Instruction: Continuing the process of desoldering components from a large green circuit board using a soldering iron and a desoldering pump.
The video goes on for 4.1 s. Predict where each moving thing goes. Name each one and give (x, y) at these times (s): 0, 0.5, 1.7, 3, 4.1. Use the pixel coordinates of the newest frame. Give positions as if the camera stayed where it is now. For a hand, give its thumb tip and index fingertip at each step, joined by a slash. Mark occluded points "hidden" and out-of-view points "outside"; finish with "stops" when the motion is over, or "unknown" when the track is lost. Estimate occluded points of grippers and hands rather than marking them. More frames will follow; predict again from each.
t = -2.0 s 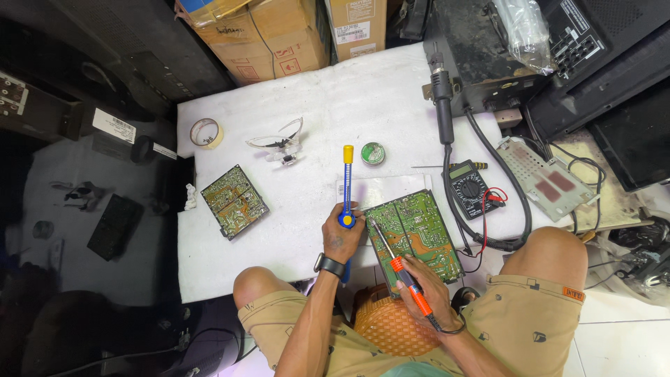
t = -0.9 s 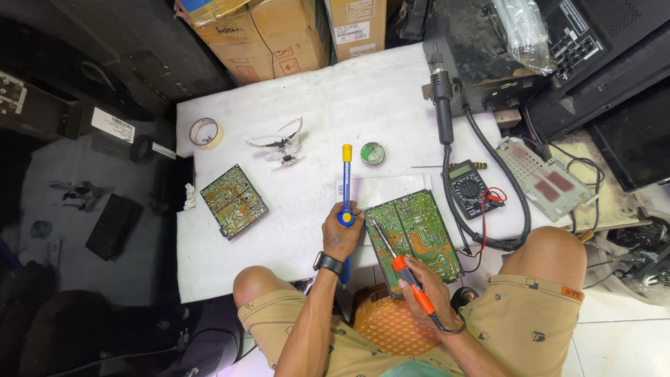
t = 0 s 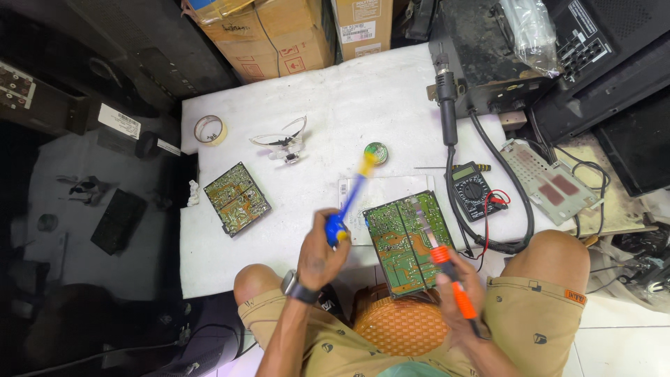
orange soldering iron: (446, 267) (465, 269) (468, 265) (407, 286) (411, 287)
blue and yellow desoldering pump: (337, 225) (387, 309) (361, 238) (324, 222) (373, 238)
left hand: (348, 234)/(338, 218) (380, 306)/(389, 296) (383, 244)/(369, 228) (338, 216)/(322, 206) (390, 238)/(371, 225)
right hand: (440, 278)/(449, 252) (464, 276)/(455, 252) (465, 274)/(471, 248) (402, 297)/(407, 274) (405, 300)/(411, 278)

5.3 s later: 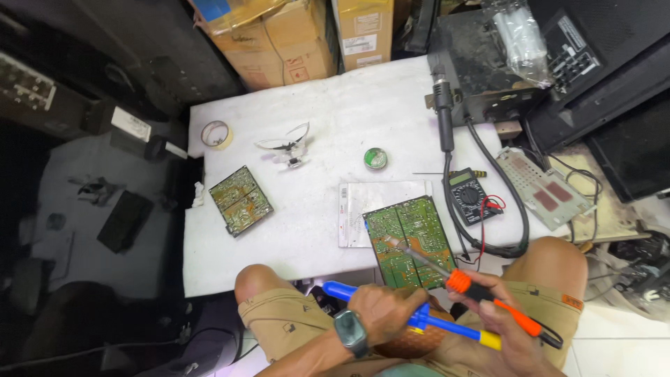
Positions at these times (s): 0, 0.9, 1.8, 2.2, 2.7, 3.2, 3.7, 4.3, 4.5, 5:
orange soldering iron: (476, 291) (473, 268) (404, 285) stops
blue and yellow desoldering pump: (416, 316) (348, 231) (322, 216) (319, 216) (307, 212) (344, 217) (343, 216) (341, 215) (323, 204) (339, 203)
left hand: (422, 315)/(419, 305) (368, 233)/(360, 223) (332, 221)/(319, 202) (330, 221)/(317, 203) (319, 203)/(312, 198) (360, 216)/(357, 215) (360, 217)/(357, 214) (358, 214)/(354, 213) (336, 201)/(332, 193) (351, 212)/(341, 188)
right hand: (484, 306)/(466, 279) (467, 281)/(474, 254) (401, 294)/(402, 277) (402, 295)/(403, 277) (403, 293)/(406, 272) (402, 293)/(405, 273) stops

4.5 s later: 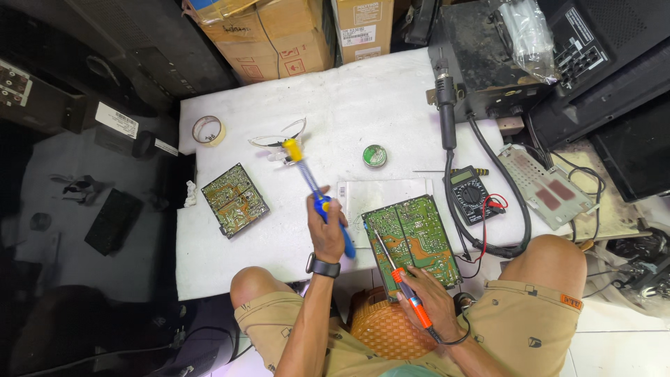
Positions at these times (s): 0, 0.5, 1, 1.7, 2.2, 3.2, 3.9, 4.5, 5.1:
orange soldering iron: (404, 286) (404, 286) (427, 288) (425, 283) (425, 282) (426, 283) (408, 287) stops
blue and yellow desoldering pump: (322, 204) (340, 205) (369, 254) (308, 218) (349, 224) (354, 221) (346, 224) stops
left hand: (336, 202)/(331, 193) (353, 216)/(342, 188) (392, 261)/(376, 235) (333, 209)/(332, 207) (366, 228)/(364, 221) (370, 225)/(363, 224) (363, 232)/(360, 224) stops
right hand: (399, 296)/(402, 277) (399, 296)/(402, 276) (422, 297)/(429, 275) (418, 291)/(427, 268) (419, 291)/(426, 267) (419, 291)/(426, 266) (405, 296)/(408, 274) (400, 295)/(403, 273) (398, 295)/(400, 273)

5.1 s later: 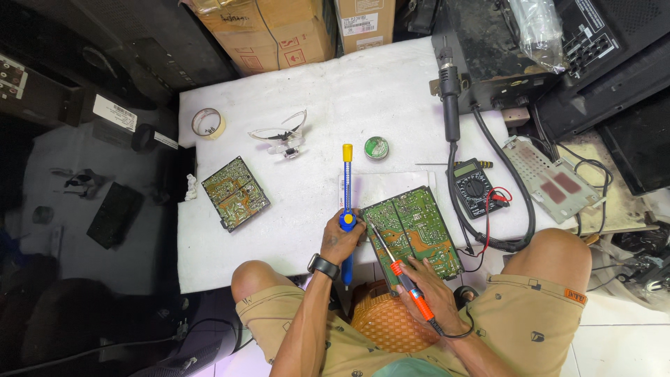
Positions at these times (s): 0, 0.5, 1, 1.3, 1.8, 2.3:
orange soldering iron: (405, 281) (435, 273) (484, 266) (477, 277) (465, 283) (505, 247)
blue and yellow desoldering pump: (348, 218) (332, 222) (393, 304) (408, 325) (423, 323) (360, 248)
left hand: (363, 224)/(361, 215) (348, 222)/(340, 215) (385, 302)/(387, 292) (431, 339)/(411, 311) (456, 318)/(455, 310) (372, 251)/(371, 236)
right hand: (399, 289)/(402, 267) (431, 281)/(436, 255) (491, 280)/(477, 249) (483, 291)/(472, 260) (466, 291)/(456, 265) (505, 257)/(502, 228)

